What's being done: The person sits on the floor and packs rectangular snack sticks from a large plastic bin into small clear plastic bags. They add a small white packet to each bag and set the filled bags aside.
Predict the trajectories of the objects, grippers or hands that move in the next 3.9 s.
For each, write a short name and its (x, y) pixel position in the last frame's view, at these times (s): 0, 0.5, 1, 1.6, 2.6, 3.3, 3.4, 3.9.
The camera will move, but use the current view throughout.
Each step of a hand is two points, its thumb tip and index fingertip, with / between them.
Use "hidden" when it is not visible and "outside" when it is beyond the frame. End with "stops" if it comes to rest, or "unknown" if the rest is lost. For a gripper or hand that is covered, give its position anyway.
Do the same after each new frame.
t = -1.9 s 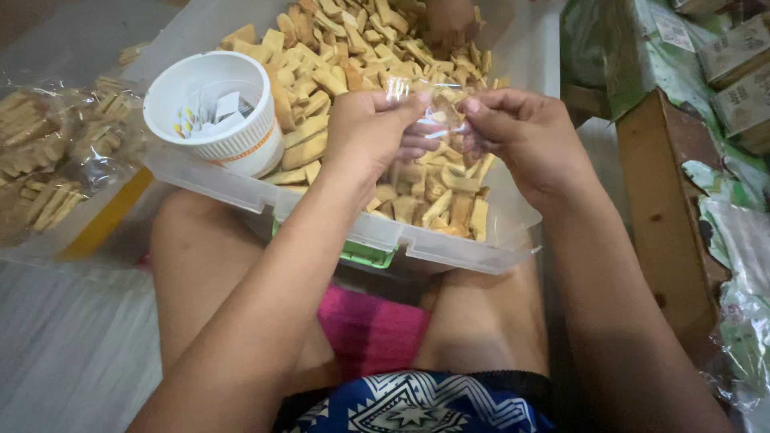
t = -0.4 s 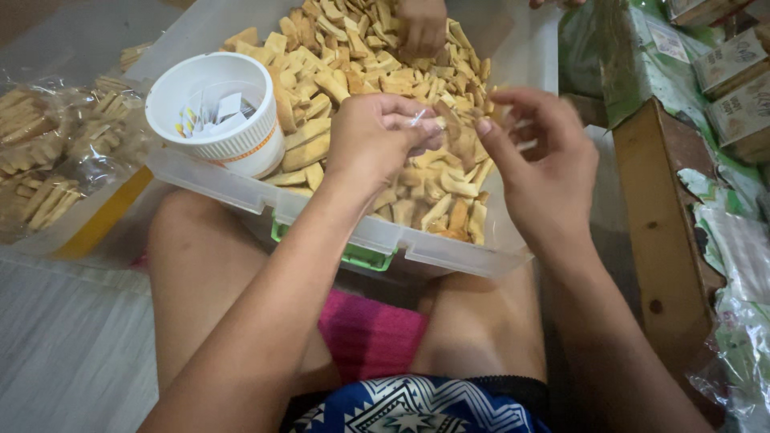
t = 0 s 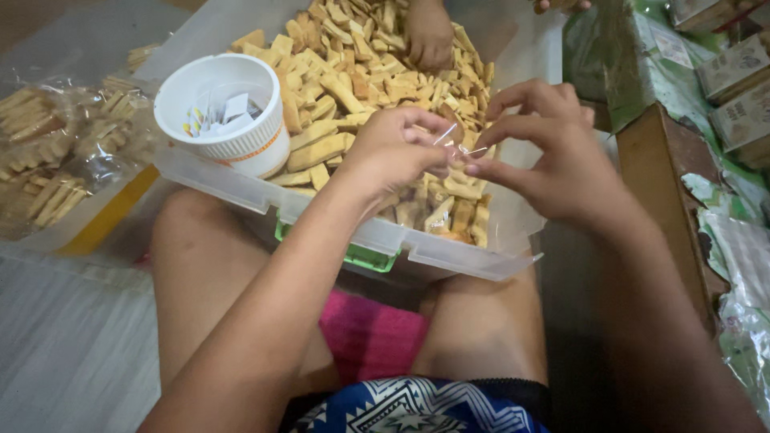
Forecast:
small clear plastic bag: (448, 174) (449, 177) (464, 131) (474, 117) (440, 61) (466, 98) (475, 111) (453, 90)
rectangular snack stick: hidden hidden hidden hidden hidden (533, 90) (517, 97) (542, 93)
left hand: (453, 155)/(449, 129) (470, 123)/(459, 137) (461, 79)/(454, 104) (430, 95)/(436, 91) (389, 74)/(407, 91) (433, 96)/(442, 111) (443, 104)/(454, 118) (418, 87)/(423, 96)
right hand: (468, 177)/(478, 150) (487, 183)/(482, 177) (487, 152)/(481, 145) (494, 148)/(473, 137) (464, 100)/(468, 98) (553, 110)/(543, 93) (537, 124)/(537, 96) (567, 85)/(560, 89)

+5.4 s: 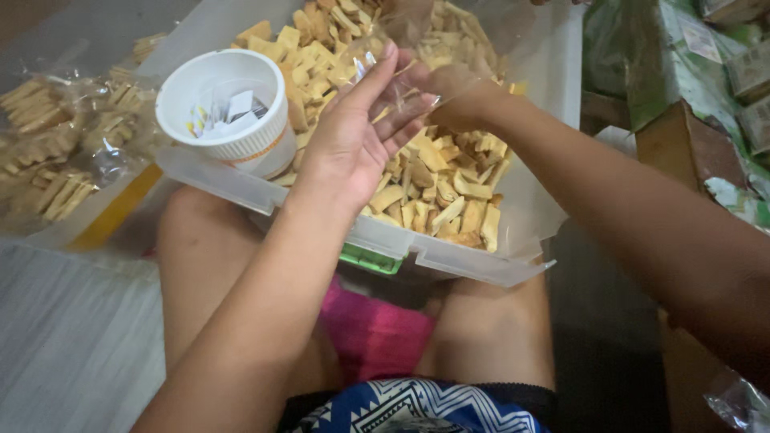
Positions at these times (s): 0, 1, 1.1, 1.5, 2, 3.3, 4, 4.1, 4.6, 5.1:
small clear plastic bag: (415, 54) (424, 73) (423, 79) (429, 71) (435, 64) (415, 52) (403, 44) (403, 43) (416, 63) (448, 75)
rectangular snack stick: hidden (573, 51) (527, 76) (624, 28) (614, 51) hidden hidden hidden hidden hidden
rectangular snack stick: hidden hidden hidden hidden hidden hidden hidden hidden (480, 112) (603, 54)
left hand: (385, 53)/(402, 58) (399, 68)/(416, 67) (407, 70)/(425, 73) (410, 71)/(426, 81) (413, 71)/(427, 80) (377, 54)/(400, 57) (366, 46)/(391, 49) (370, 49)/(392, 51) (390, 54)/(409, 60) (405, 68)/(418, 78)
right hand: (424, 120)/(421, 91) (601, 52)/(603, 28) (546, 88)/(551, 59) (645, 42)/(650, 26) (645, 62)/(652, 40) (430, 193)/(429, 149) (390, 184)/(405, 147) (388, 170)/(398, 137) (503, 129)/(489, 100) (639, 66)/(618, 76)

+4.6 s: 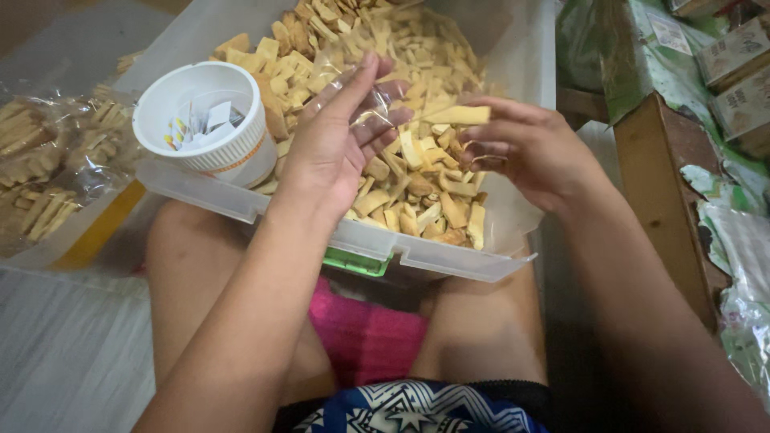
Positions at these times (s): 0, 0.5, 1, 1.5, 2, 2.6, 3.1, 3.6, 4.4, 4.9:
small clear plastic bag: (391, 70) (423, 80) (422, 103) (439, 113) (459, 104) (466, 98) (435, 56) (407, 42) (453, 60) (451, 63)
rectangular snack stick: (457, 115) (566, 56) (528, 60) (469, 118) (453, 143) (455, 139) (416, 91) (399, 71) (428, 95) (429, 91)
rectangular snack stick: hidden hidden hidden hidden hidden hidden hidden (498, 77) (574, 44) (593, 45)
left hand: (365, 62)/(385, 68) (381, 75)/(395, 85) (403, 92)/(413, 99) (435, 113)/(448, 114) (426, 95)/(439, 107) (431, 123)/(441, 120) (393, 87)/(399, 90) (366, 73)/(379, 78) (394, 91)/(412, 90) (396, 90)/(411, 87)
right hand: (479, 130)/(466, 103) (599, 66)/(582, 76) (553, 83)/(552, 55) (498, 138)/(496, 101) (485, 153)/(479, 127) (483, 164)/(480, 131) (408, 127)/(391, 115) (510, 72)/(518, 66) (617, 67)/(621, 39) (645, 60)/(638, 42)

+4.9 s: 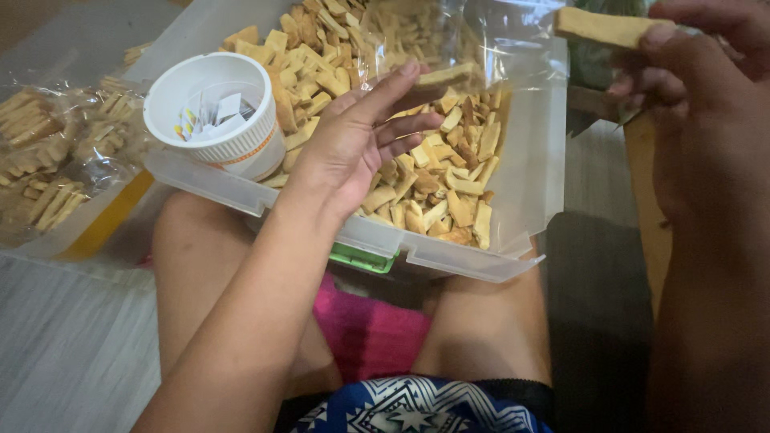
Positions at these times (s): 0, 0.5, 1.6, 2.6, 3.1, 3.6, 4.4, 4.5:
small clear plastic bag: (463, 48) (456, 47) (459, 65) (446, 57) (473, 82) (468, 92) (455, 104) (455, 99)
rectangular snack stick: (440, 77) (441, 75) (460, 104) (451, 91) (472, 128) (463, 126) (472, 153) (468, 149)
rectangular snack stick: (611, 29) (618, 14) (563, 51) (566, 67) (524, 84) (478, 106) (476, 141) (474, 134)
left hand: (407, 75)/(422, 74) (404, 70)/(420, 70) (425, 92)/(441, 92) (417, 82)/(435, 82) (442, 112)/(456, 116) (440, 102)/(451, 113) (451, 129)/(460, 121) (451, 128)/(457, 126)
right hand: (665, 45)/(658, 26) (657, 35)/(646, 31) (616, 43)/(609, 41) (615, 78)/(617, 53) (569, 90)/(569, 75) (509, 126)/(503, 103) (494, 161)/(477, 133) (505, 138)/(484, 105)

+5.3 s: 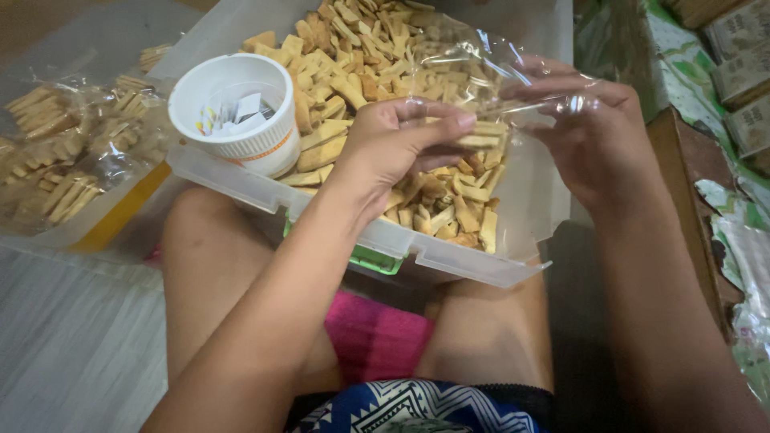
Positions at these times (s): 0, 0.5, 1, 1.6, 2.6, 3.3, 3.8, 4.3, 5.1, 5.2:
small clear plastic bag: (481, 90) (445, 55) (422, 52) (415, 48) (419, 46) (424, 57) (471, 83) (495, 99) (519, 86) (522, 88)
rectangular snack stick: (469, 142) (441, 103) (427, 96) (423, 92) (416, 87) (417, 89) (463, 128) (472, 149) (491, 143) (496, 141)
rectangular snack stick: (476, 127) (445, 86) (433, 80) (428, 73) (420, 65) (421, 70) (468, 112) (480, 135) (495, 124) (505, 128)
rectangular snack stick: hidden hidden hidden hidden hidden (562, 49) (528, 77) (490, 113) (532, 42) (537, 41)
left hand: (464, 121)/(461, 117) (425, 88)/(426, 82) (413, 86)/(414, 79) (405, 80)/(407, 77) (398, 72)/(401, 68) (400, 73)/(401, 72) (448, 108)/(450, 99) (468, 126)/(472, 118) (485, 136)/(491, 93) (487, 113)/(498, 59)
right hand: (556, 107)/(537, 93) (433, 212)/(425, 153) (443, 224)/(420, 193) (419, 140)/(415, 113) (416, 161)/(405, 126) (584, 58)/(592, 45) (559, 103)/(580, 75) (517, 140)/(537, 106) (557, 78)/(588, 60) (561, 77)/(593, 55)

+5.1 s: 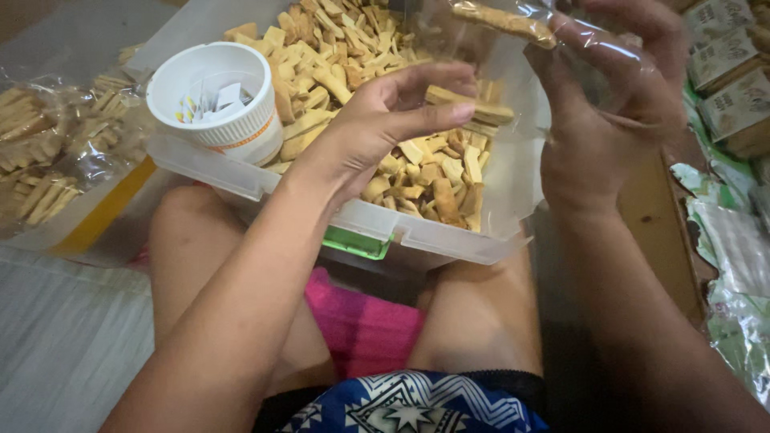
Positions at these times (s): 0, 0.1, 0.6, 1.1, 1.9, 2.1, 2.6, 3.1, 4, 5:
small clear plastic bag: (493, 66) (495, 68) (470, 109) (434, 85) (425, 81) (431, 84) (424, 83) (420, 84) (444, 107) (446, 112)
rectangular snack stick: (469, 125) (474, 123) (451, 160) (417, 134) (407, 129) (411, 134) (408, 131) (405, 133) (417, 155) (429, 159)
rectangular snack stick: (472, 106) (481, 108) (456, 147) (417, 120) (407, 115) (412, 121) (407, 118) (403, 120) (418, 142) (430, 146)
rectangular snack stick: (503, 22) (507, 20) (475, 74) (415, 49) (393, 47) (411, 47) (404, 39) (402, 40) (442, 61) (441, 64)
rectangular snack stick: hidden hidden hidden hidden (435, 50) (484, 58) (471, 58) (459, 58) (447, 78) (445, 82)
left hand: (461, 118)/(468, 76) (462, 92)/(472, 41) (454, 76)/(473, 76) (395, 55)/(410, 62) (380, 47)/(396, 62) (379, 49)/(396, 62) (371, 48)/(389, 56) (366, 43)/(385, 54) (400, 62)/(416, 69) (416, 69)/(442, 75)
right hand: (530, 57)/(558, 36) (533, 55)/(562, 30) (503, 101)/(524, 84) (534, 50)/(529, 33) (455, 57)/(455, 45) (515, 61)/(507, 57) (479, 116)/(483, 91) (481, 72)/(487, 52) (469, 102)/(489, 65) (452, 101)/(484, 79)

